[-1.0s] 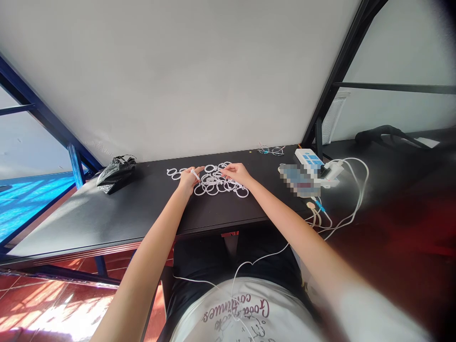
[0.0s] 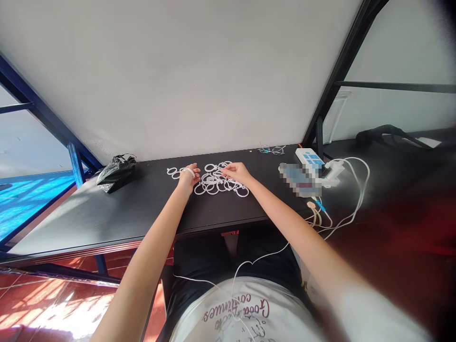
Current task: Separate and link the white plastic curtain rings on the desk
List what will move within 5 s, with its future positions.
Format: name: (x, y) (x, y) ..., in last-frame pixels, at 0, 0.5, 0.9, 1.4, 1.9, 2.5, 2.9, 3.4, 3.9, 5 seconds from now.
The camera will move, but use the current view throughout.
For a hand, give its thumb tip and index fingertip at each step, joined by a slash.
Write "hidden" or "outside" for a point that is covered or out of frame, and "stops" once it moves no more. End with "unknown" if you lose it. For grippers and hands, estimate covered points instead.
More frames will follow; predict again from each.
white plastic curtain ring: (188, 172) (195, 173) (198, 172) (196, 172) (195, 172) (194, 170) (198, 171) (199, 172) (205, 173) (208, 173)
left hand: (198, 165)/(195, 167) (204, 169)/(197, 167) (201, 172)/(193, 173) (200, 172)/(195, 169) (199, 171)/(194, 169) (196, 171)/(195, 167) (202, 169)/(196, 166) (203, 169)/(198, 167) (208, 172)/(205, 171) (208, 175)/(209, 174)

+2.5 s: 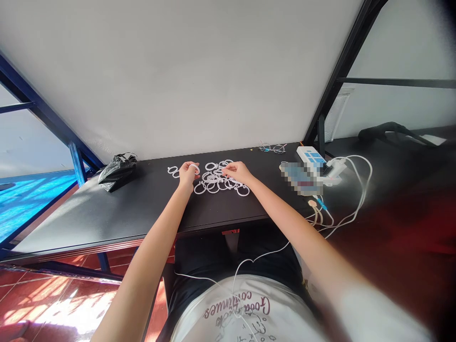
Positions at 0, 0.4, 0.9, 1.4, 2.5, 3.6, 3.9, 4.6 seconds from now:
white plastic curtain ring: (195, 169) (199, 170) (200, 171) (206, 172) (208, 172) (210, 167) (203, 166) (210, 161)
left hand: (196, 170)/(195, 166) (203, 168)/(197, 165) (203, 167)/(198, 166) (208, 171)/(206, 169) (209, 174)/(209, 173) (211, 166)/(208, 166) (207, 164)/(195, 171) (208, 160)/(208, 165)

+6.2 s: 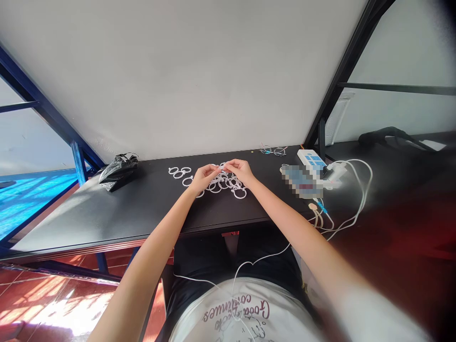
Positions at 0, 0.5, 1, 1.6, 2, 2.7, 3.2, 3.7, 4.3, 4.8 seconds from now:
white plastic curtain ring: (220, 168) (211, 162) (187, 171) hidden hidden hidden hidden hidden hidden hidden
white plastic curtain ring: (199, 193) (199, 193) (199, 193) (199, 193) (196, 192) (199, 178) (221, 172) (219, 170) (220, 172) (223, 168)
left hand: (220, 170)/(219, 173) (213, 166)/(207, 168) (189, 173)/(186, 170) (203, 176)/(204, 173) (198, 190)/(201, 182) (208, 173)/(204, 171) (220, 169)/(217, 171) (219, 169)/(215, 171) (220, 171)/(216, 173) (221, 172)/(219, 169)

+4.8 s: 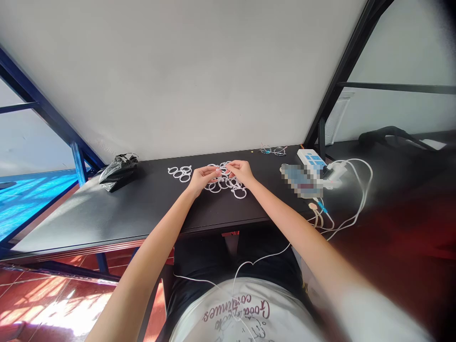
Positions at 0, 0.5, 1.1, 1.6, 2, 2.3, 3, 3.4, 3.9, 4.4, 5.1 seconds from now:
white plastic curtain ring: (223, 168) (223, 169) (224, 169) (220, 169) (219, 171) (218, 170) (209, 163) (185, 160) (181, 165) hidden hidden
left hand: (221, 172)/(219, 169) (221, 171)/(219, 171) (219, 170)/(218, 170) (214, 166)/(214, 169) (216, 166)/(215, 171) (216, 166)/(215, 171) (205, 162)/(203, 165) (192, 161)/(191, 161) (187, 162)/(188, 163) (188, 162)/(186, 161) (205, 168)/(206, 164)

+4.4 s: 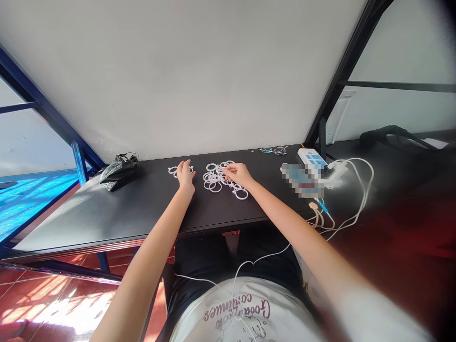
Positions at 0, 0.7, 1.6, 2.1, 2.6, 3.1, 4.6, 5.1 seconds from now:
left hand: (188, 161)/(186, 161) (206, 168)/(206, 164) (214, 176)/(216, 173) (216, 176)/(218, 178) stops

